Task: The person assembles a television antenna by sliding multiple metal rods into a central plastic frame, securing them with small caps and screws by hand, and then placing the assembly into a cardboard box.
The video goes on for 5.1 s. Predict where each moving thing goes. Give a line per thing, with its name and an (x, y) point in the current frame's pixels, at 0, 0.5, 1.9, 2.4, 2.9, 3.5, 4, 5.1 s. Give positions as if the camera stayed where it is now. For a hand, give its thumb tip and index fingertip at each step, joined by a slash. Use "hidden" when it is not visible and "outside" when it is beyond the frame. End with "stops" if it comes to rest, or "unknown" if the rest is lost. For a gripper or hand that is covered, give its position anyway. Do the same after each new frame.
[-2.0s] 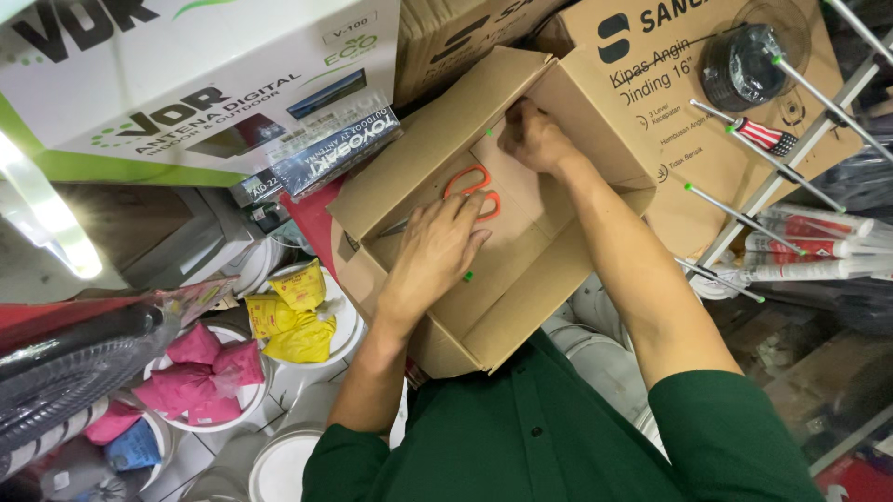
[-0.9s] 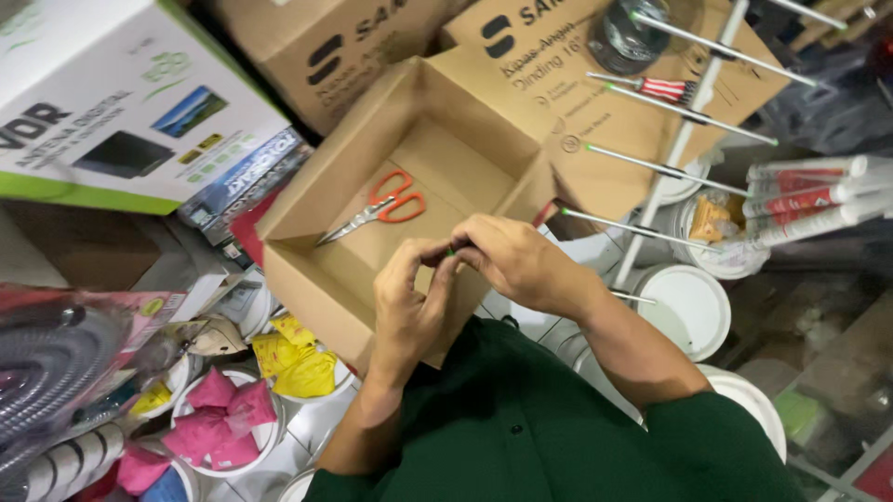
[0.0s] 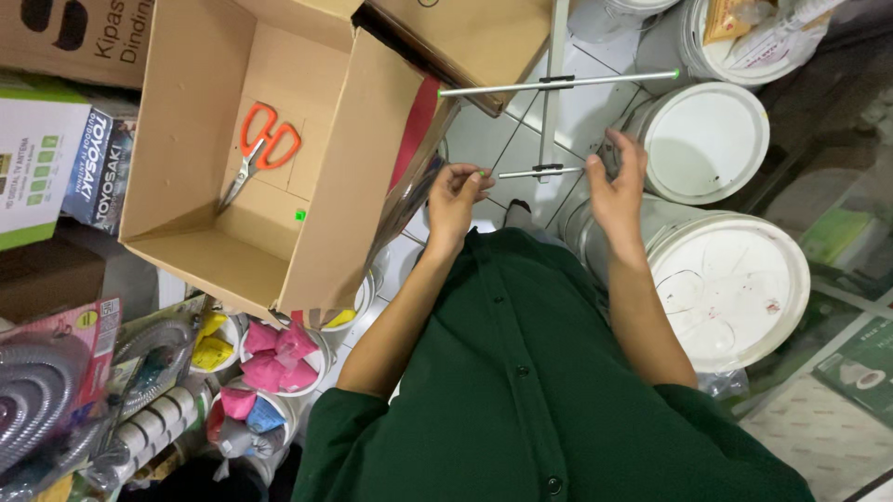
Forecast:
TV antenna with metal rods and green frame: (554, 84) (546, 86) (542, 82) (540, 83) outside stops
left hand: (476, 175)/(477, 170) (484, 173)/(486, 171) (484, 163)/(519, 161) (481, 166)/(516, 163) (456, 162)/(498, 160) (433, 199)/(443, 189) (280, 265)/(263, 240) (124, 223)/(99, 207)
right hand: (592, 159)/(611, 133) (585, 153)/(574, 155) (597, 151)/(569, 156) (593, 156)/(569, 162) (612, 157)/(568, 160) (552, 167)/(549, 155) (409, 167)/(399, 164) (271, 219)/(264, 213)

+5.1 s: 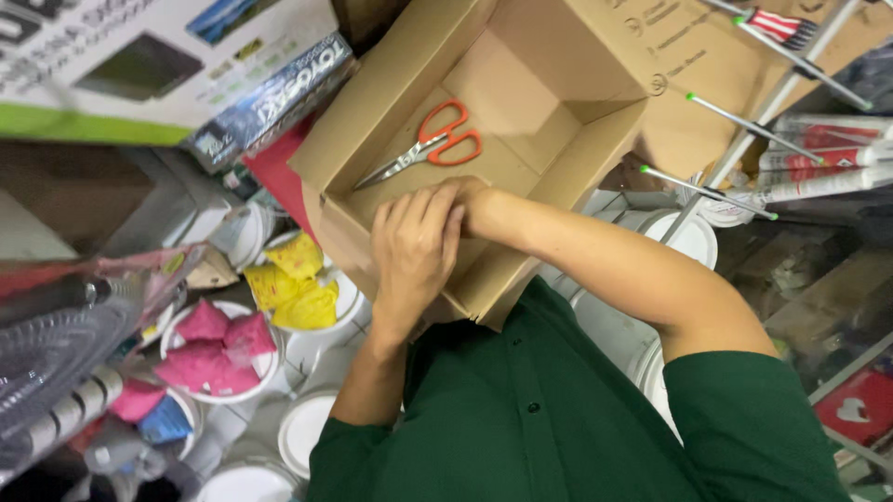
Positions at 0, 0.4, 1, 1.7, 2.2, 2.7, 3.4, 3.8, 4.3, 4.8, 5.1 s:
TV antenna with metal rods and green frame: (765, 123) (765, 123) (765, 123) (803, 39) (789, 38) (789, 36) (780, 61) (805, 78) outside outside outside
left hand: (457, 207)/(451, 186) (480, 210)/(481, 184) (694, 267)/(713, 247) (756, 166)/(771, 137) (788, 26)/(786, 19) (782, 15)/(782, 37) (758, 60)/(757, 66) (802, 90)/(795, 74) (785, 166)/(784, 141) (773, 186)/(763, 160) (760, 256)/(748, 231)
right hand: (432, 224)/(420, 214) (482, 205)/(473, 201) (712, 230)/(705, 224) (722, 141)/(723, 147) (698, 141)/(697, 153) (707, 145)/(711, 161) (687, 173)/(695, 182) (746, 222)/(759, 208) outside outside outside

